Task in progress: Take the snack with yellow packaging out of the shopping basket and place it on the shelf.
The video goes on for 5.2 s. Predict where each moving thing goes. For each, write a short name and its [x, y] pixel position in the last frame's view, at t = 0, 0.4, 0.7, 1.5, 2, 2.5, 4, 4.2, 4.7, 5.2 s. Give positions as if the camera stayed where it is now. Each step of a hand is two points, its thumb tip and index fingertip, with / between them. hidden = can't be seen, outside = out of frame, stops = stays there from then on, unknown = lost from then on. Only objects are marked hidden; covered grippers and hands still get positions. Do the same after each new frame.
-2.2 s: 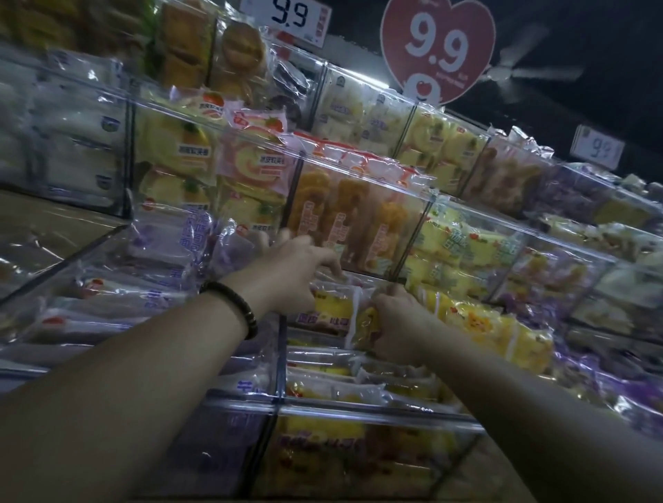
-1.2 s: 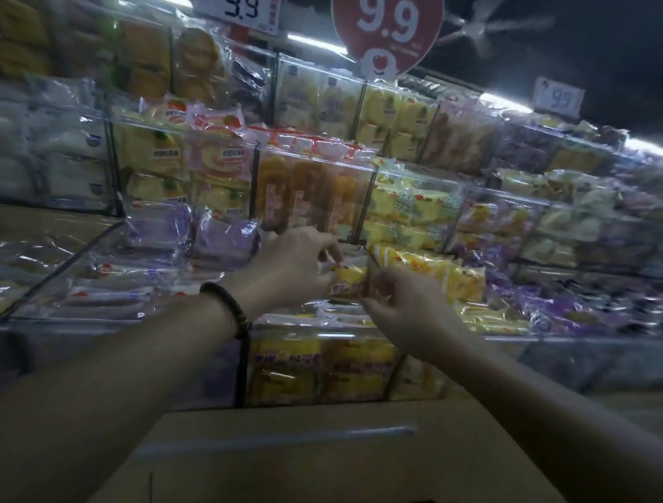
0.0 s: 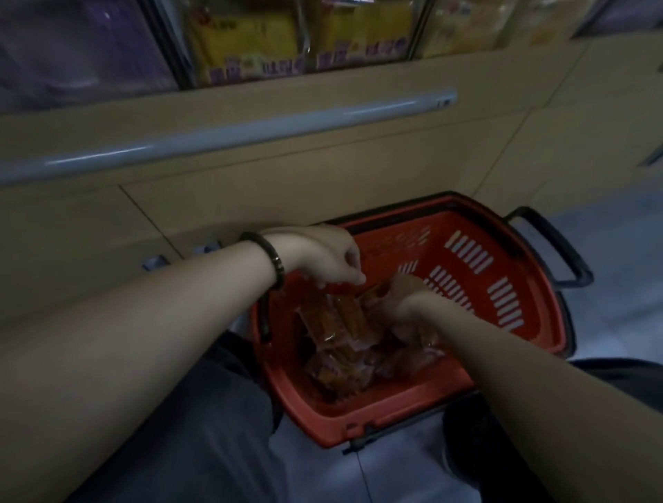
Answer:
yellow toast roll packet: hidden hidden [323, 328] [333, 309] [400, 218] [387, 205] [258, 68] outside outside outside
yellow toast roll packet: hidden hidden hidden hidden [427, 189] [430, 190] [392, 66] outside outside outside
left hand: [368, 275]/[358, 275] [359, 274]/[355, 274] [376, 273]/[366, 275] [350, 263]/[336, 266] [402, 198]/[400, 216] [407, 213]/[415, 206] [317, 110]/[329, 7] outside outside outside
right hand: [362, 302]/[379, 301] [321, 337]/[338, 296] [308, 334]/[332, 292] [345, 324]/[345, 302] [405, 252]/[418, 212] [442, 199]/[463, 171] [452, 83]/outside unknown

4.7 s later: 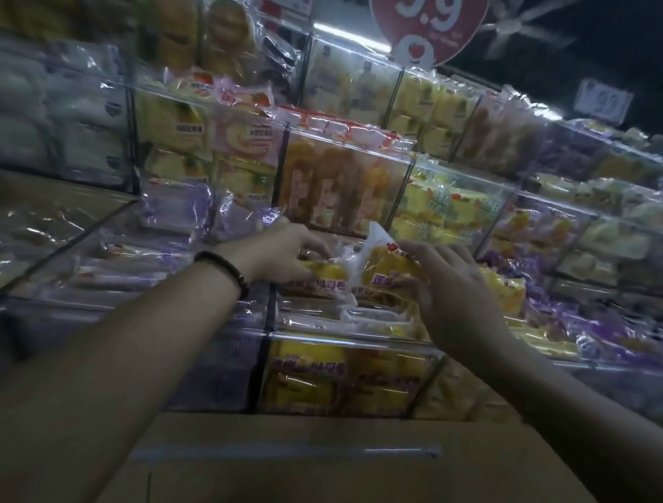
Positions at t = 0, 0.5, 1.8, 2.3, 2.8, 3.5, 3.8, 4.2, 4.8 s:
yellow toast roll packet: [387, 270] [371, 290] hidden hidden hidden hidden hidden [384, 301] [384, 301]
left hand: [320, 278]/[334, 258] [322, 280]/[332, 258] outside outside outside outside outside outside outside
right hand: [407, 278]/[402, 240] [382, 297]/[364, 264] outside unknown

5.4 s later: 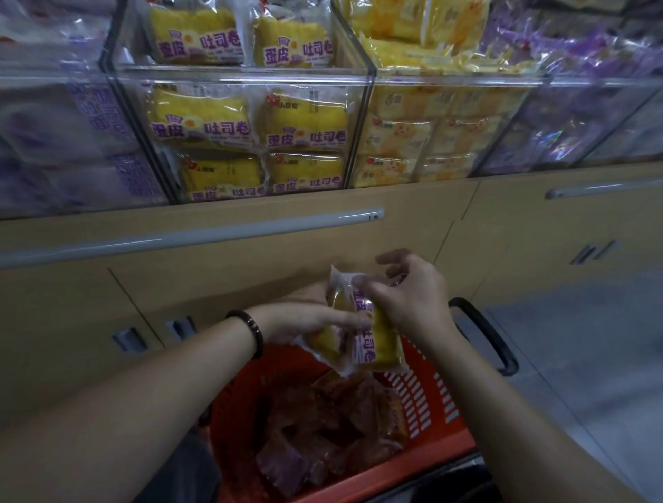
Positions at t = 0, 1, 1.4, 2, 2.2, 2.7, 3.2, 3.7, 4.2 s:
yellow toast roll packet: [325, 342] [246, 229] outside [190, 10] [192, 13] [193, 19] [165, 18] stops
yellow toast roll packet: [371, 326] [374, 204] outside [264, 7] [266, 20] [284, 36] [282, 18] stops
left hand: [369, 319]/[369, 294] [252, 259]/[274, 184] outside [211, 15]/outside [211, 18]/outside [212, 21]/outside [319, 90]/[322, 79] [323, 356]/[316, 352] [319, 366]/[311, 364]
right hand: [356, 277]/[376, 261] [383, 225]/[386, 170] outside [285, 6]/outside [291, 8]/outside [306, 43]/outside [358, 124]/[350, 113] [357, 354]/[363, 359] [356, 380]/[360, 375]

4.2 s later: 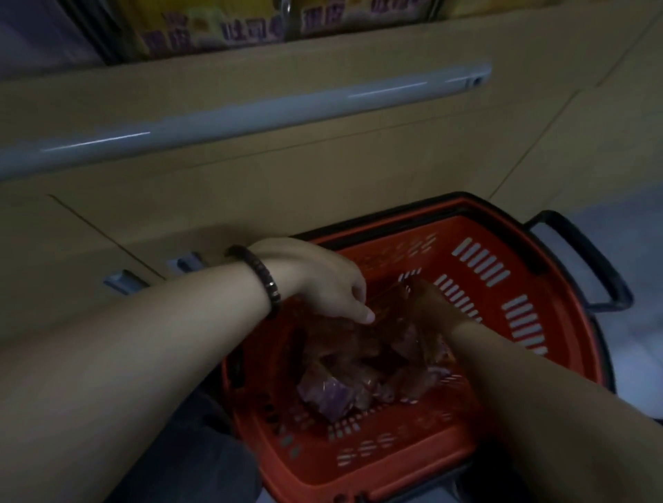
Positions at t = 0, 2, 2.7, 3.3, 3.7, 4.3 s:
yellow toast roll packet: hidden [336, 308] [312, 288] hidden hidden hidden
yellow toast roll packet: hidden [429, 328] [500, 258] hidden hidden hidden
left hand: [376, 314]/[360, 308] [362, 297]/[341, 288] [341, 265]/[318, 261] unknown
right hand: [402, 311]/[405, 304] [413, 321]/[407, 321] [496, 296]/[467, 232] unknown

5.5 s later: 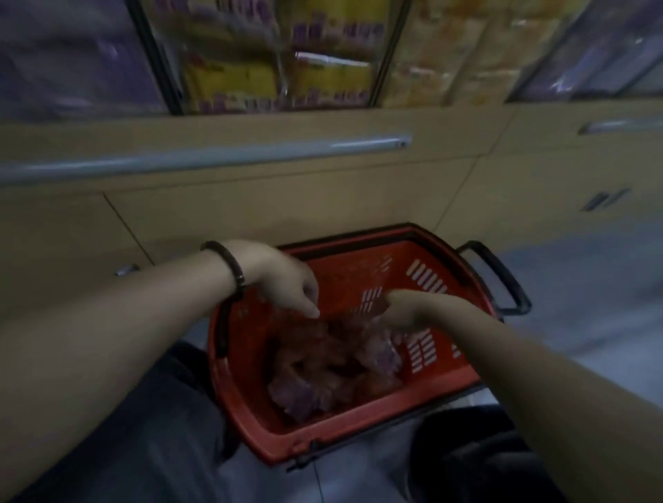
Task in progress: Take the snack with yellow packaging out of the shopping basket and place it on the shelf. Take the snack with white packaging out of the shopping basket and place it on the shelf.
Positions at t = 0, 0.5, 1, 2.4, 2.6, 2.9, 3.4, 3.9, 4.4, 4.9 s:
white and purple snack packet: hidden hidden [374, 377] [320, 294] [316, 295] [307, 290] [328, 258] [331, 217] [349, 248] [346, 235]
white and purple snack packet: hidden hidden hidden hidden [379, 367] [397, 325] [397, 210] [373, 221] [401, 187] [423, 202]
left hand: [315, 317]/[304, 315] [328, 304]/[319, 304] [323, 311]/[312, 307] [324, 298]/[308, 288] [319, 299]/[308, 289] [304, 296]/[292, 289] [333, 260]/[329, 255] [355, 208]/[360, 222] [352, 193]/[354, 251] [335, 183]/[352, 227]

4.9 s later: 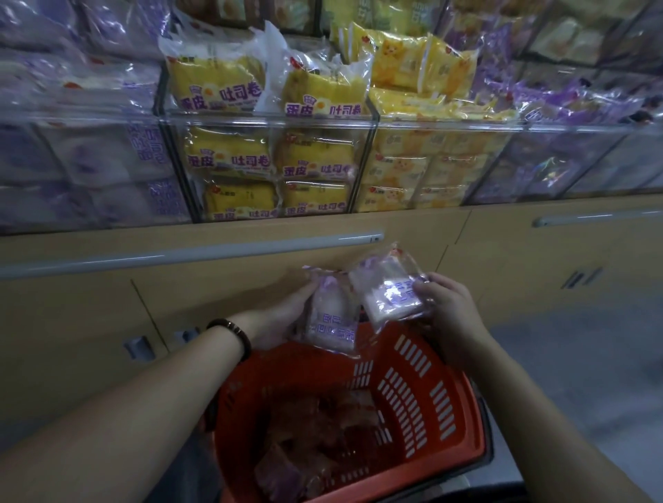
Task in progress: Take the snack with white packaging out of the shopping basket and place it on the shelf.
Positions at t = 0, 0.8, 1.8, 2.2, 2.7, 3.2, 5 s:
white and purple snack packet: [329, 313] [125, 154] [20, 4] outside outside outside hidden
white and purple snack packet: [390, 288] [203, 131] outside outside [88, 13] outside hidden
left hand: [319, 270]/[336, 305] [108, 113]/[148, 93] outside [8, 27]/outside outside outside unknown
right hand: [412, 291]/[401, 289] [204, 176]/[231, 143] outside [121, 8]/outside [115, 16]/outside outside unknown

